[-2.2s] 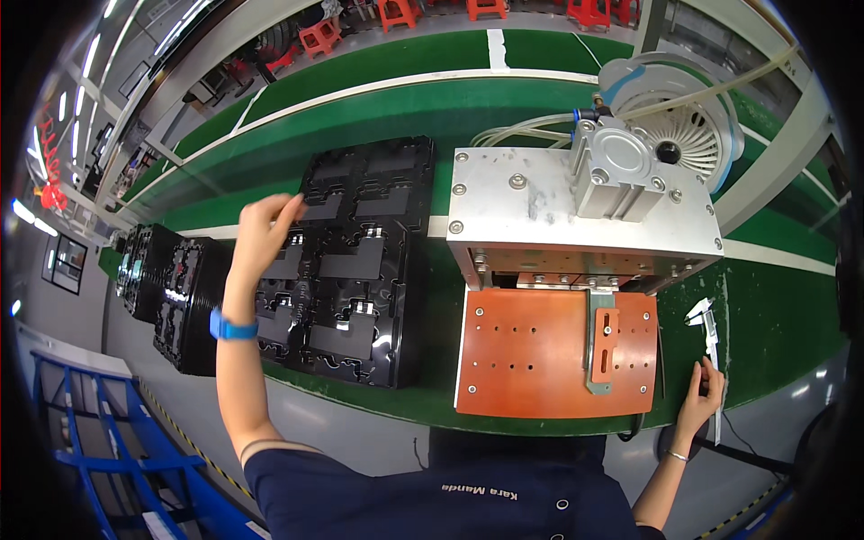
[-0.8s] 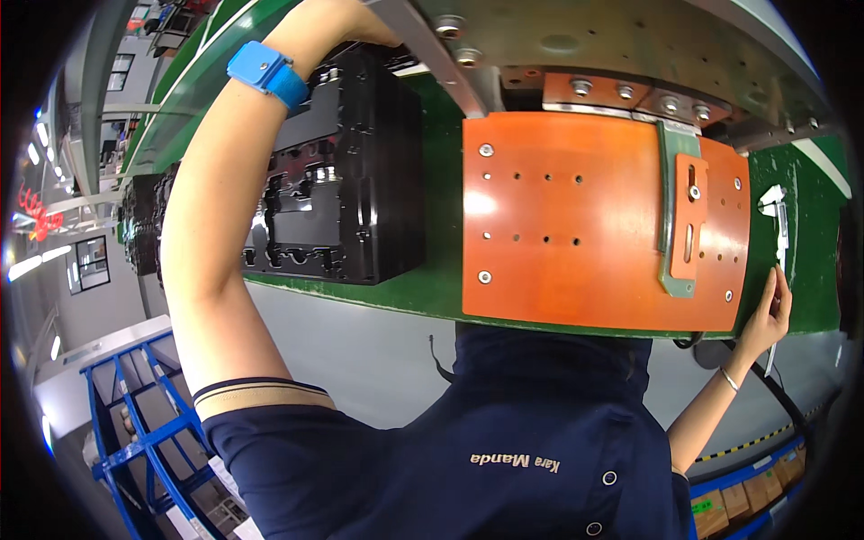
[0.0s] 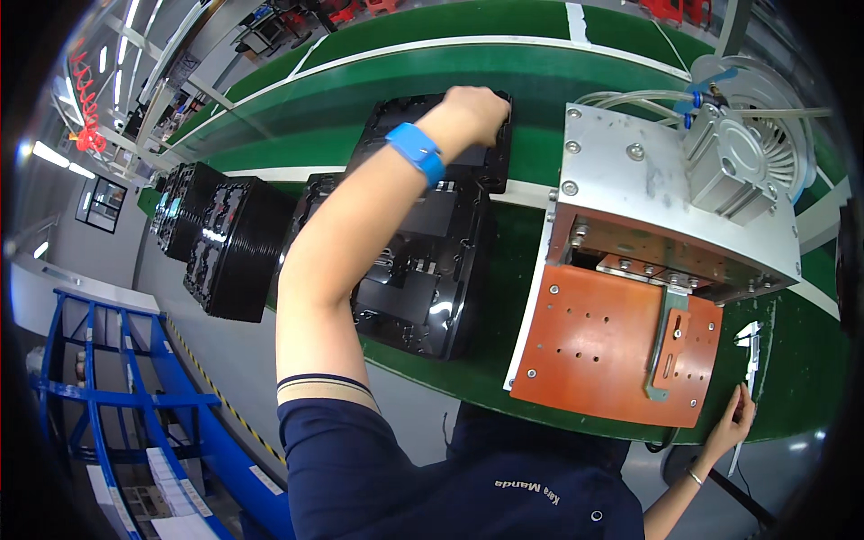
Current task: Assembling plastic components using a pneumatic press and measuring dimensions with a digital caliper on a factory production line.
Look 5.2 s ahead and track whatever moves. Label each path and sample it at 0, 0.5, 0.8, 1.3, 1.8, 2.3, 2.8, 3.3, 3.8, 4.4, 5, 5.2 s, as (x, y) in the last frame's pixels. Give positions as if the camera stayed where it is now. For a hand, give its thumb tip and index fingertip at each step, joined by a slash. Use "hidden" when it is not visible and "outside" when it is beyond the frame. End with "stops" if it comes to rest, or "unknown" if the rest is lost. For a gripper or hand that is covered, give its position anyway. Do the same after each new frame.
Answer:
black L-shaped battery cell: (333, 210) (333, 210) (333, 210) (333, 210) (326, 205) (592, 349) (594, 365) (592, 372) (594, 373) (590, 369) (624, 328) (626, 322)
left hand: (485, 148)/(492, 128) (487, 185)/(508, 150) (487, 185)/(507, 159) (354, 169)/(336, 174) (348, 195)/(315, 211) (595, 375)/(572, 341) (553, 392)/(578, 373) (546, 403)/(578, 388) (541, 402)/(578, 389) (538, 402)/(568, 381) (576, 356)/(614, 333) (580, 351)/(615, 329)
right hand: (739, 394)/(743, 385) (739, 393)/(743, 385) (741, 392)/(745, 385) (739, 388)/(743, 381) (747, 390)/(749, 383) (657, 384)/(663, 378) (613, 361)/(611, 338) (615, 369)/(612, 347) (625, 373)/(622, 351) (647, 385)/(654, 375) (635, 392)/(646, 382) (630, 395)/(640, 385)

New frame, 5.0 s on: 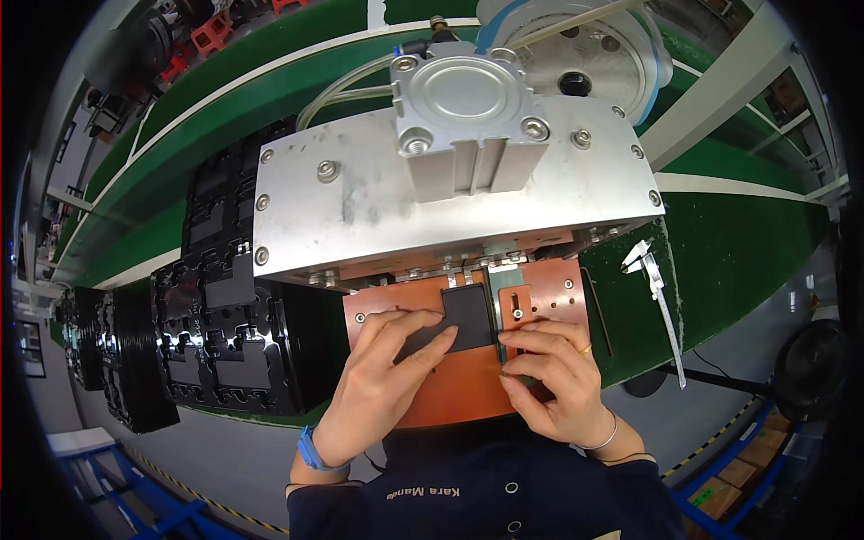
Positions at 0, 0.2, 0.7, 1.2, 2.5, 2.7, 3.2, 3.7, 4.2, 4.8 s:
black L-shaped battery cell: (460, 323) (462, 316) (461, 313) (465, 324) (463, 322) (464, 323) (459, 315) (436, 356) (177, 288) (176, 294)
left hand: (425, 364)/(452, 331) (428, 358)/(451, 326) (428, 357)/(448, 326) (437, 357)/(453, 336) (432, 356)/(452, 328) (432, 357)/(453, 328) (434, 353)/(428, 309) (415, 379)/(408, 351) (166, 295)/(170, 285) (255, 288)/(223, 277)
right hand: (505, 378)/(510, 368) (500, 383)/(504, 373) (494, 392)/(494, 373) (484, 397)/(489, 365) (477, 392)/(477, 347) (477, 392)/(477, 350) (477, 387)/(477, 344) (513, 372)/(511, 342) (522, 352)/(519, 330) (519, 354)/(515, 334)

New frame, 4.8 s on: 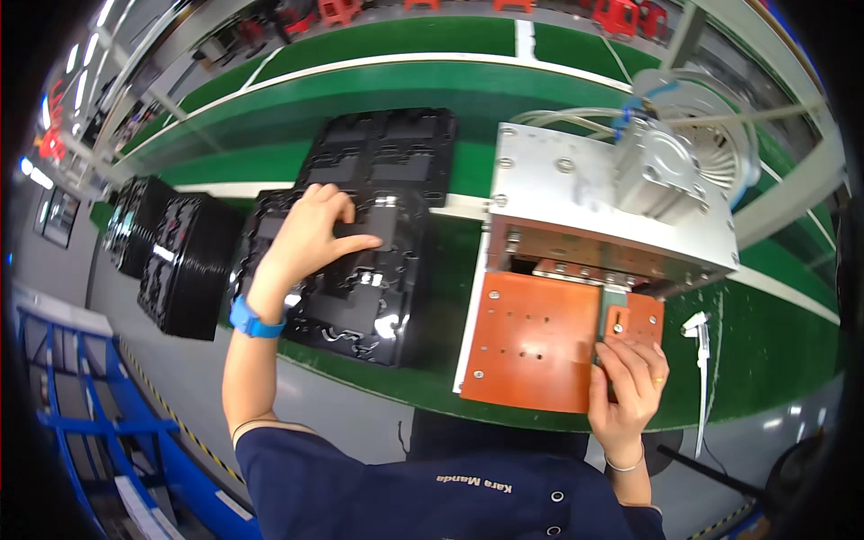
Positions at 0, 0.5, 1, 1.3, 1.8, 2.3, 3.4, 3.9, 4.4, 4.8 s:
black L-shaped battery cell: (370, 228) (511, 370) (546, 362) (546, 363) (551, 363) (550, 363) (570, 313) (569, 322) stops
left hand: (370, 244)/(341, 223) (494, 385)/(471, 367) (512, 393)/(534, 368) (504, 399)/(532, 375) (504, 401)/(531, 377) (502, 400)/(533, 378) (524, 348)/(552, 325) stops
right hand: (594, 369)/(599, 349) (586, 380)/(596, 358) (560, 367)/(562, 342) (559, 361)/(562, 328) (577, 360)/(570, 334) (580, 353)/(574, 320) (576, 386)/(586, 363) (570, 396)/(579, 374) (570, 396)/(578, 375) (576, 395)/(586, 382)

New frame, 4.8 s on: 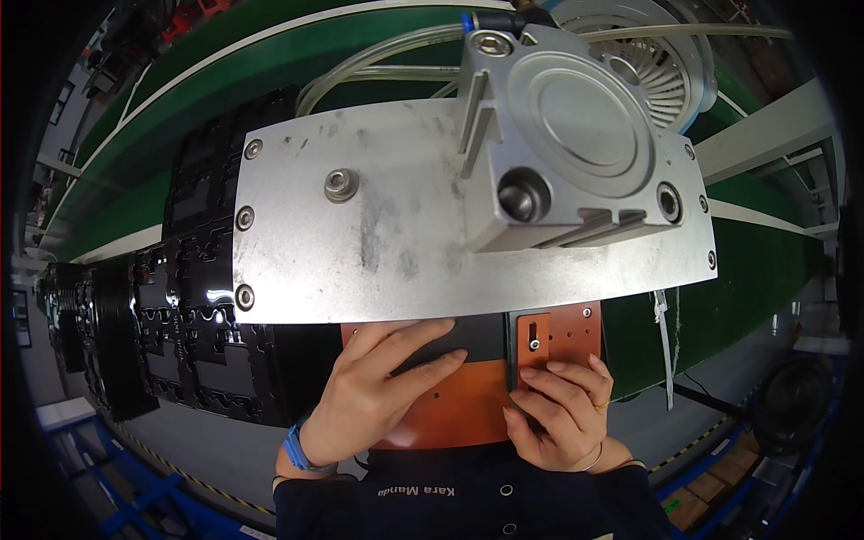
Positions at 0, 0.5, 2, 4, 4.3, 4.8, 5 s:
black L-shaped battery cell: (473, 339) (474, 337) (472, 340) (466, 414) (454, 443) (441, 454) (426, 458)
left hand: (433, 376)/(457, 351) (432, 376)/(455, 351) (429, 374)/(457, 355) (442, 415)/(434, 394) (428, 446)/(407, 416) (415, 455)/(399, 429) (402, 455)/(378, 428)

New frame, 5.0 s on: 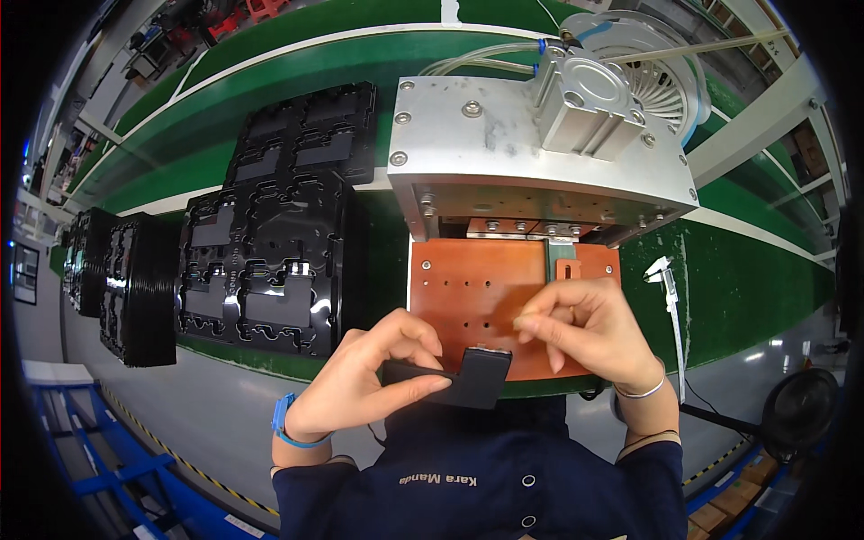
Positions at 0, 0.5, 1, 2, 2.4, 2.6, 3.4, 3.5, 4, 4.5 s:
black L-shaped battery cell: (471, 382) (366, 308) (286, 205) (287, 222) stops
black L-shaped battery cell: (282, 304) (282, 304) (282, 304) (275, 309) (456, 333) (503, 332) (504, 339) (505, 338) (502, 339) (505, 326)
left hand: (443, 390)/(428, 354) (347, 314)/(328, 277) (270, 214)/(271, 204) (281, 300)/(245, 309) (447, 332)/(413, 331) (498, 341)/(477, 330) (458, 384)/(484, 362) (455, 382)/(486, 364) (459, 385)/(481, 365) (458, 367)/(479, 352)
right hand: (523, 321)/(521, 327) (538, 333)/(535, 337) (579, 510)/outside (615, 493)/outside (598, 434)/(588, 430) (551, 353)/(564, 346) (542, 332)/(533, 317) (544, 333)/(534, 319) (531, 333)/(512, 314) (568, 335)/(590, 340)

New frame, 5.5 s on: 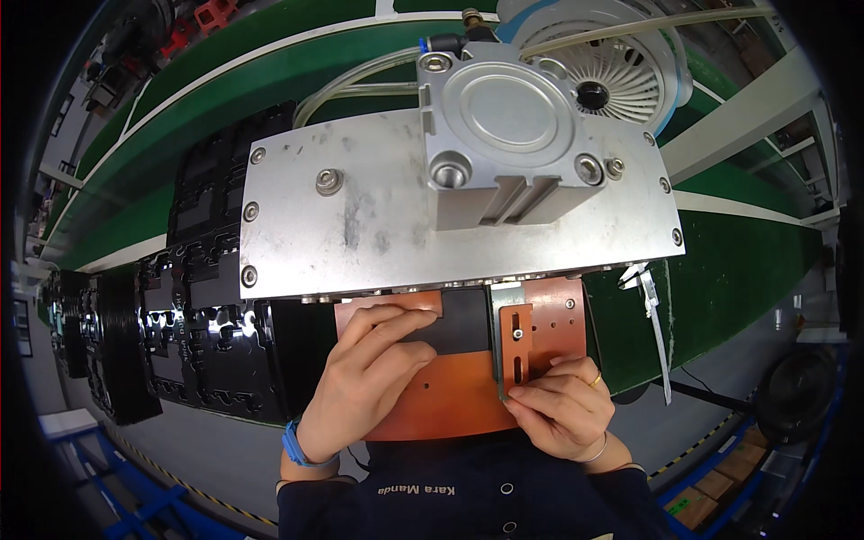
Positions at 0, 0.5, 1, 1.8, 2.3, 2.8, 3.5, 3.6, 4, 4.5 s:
black L-shaped battery cell: (459, 325) (460, 330) (463, 335) (461, 333) (464, 332) (458, 347) (461, 329) (463, 338) (452, 383) (461, 414)
left hand: (420, 367)/(424, 352) (422, 370)/(427, 353) (424, 369)/(431, 356) (422, 370)/(426, 358) (424, 370)/(424, 359) (421, 374)/(428, 363) (426, 365)/(415, 363) (428, 368)/(416, 365) (431, 387)/(413, 370) (433, 414)/(403, 394)
right hand: (505, 399)/(512, 390) (496, 407)/(501, 389) (475, 409)/(480, 366) (514, 403)/(524, 391) (480, 408)/(485, 367) (473, 408)/(477, 365) (495, 396)/(498, 354) (511, 381)/(523, 330) (476, 372)/(477, 346) (489, 383)/(490, 382)

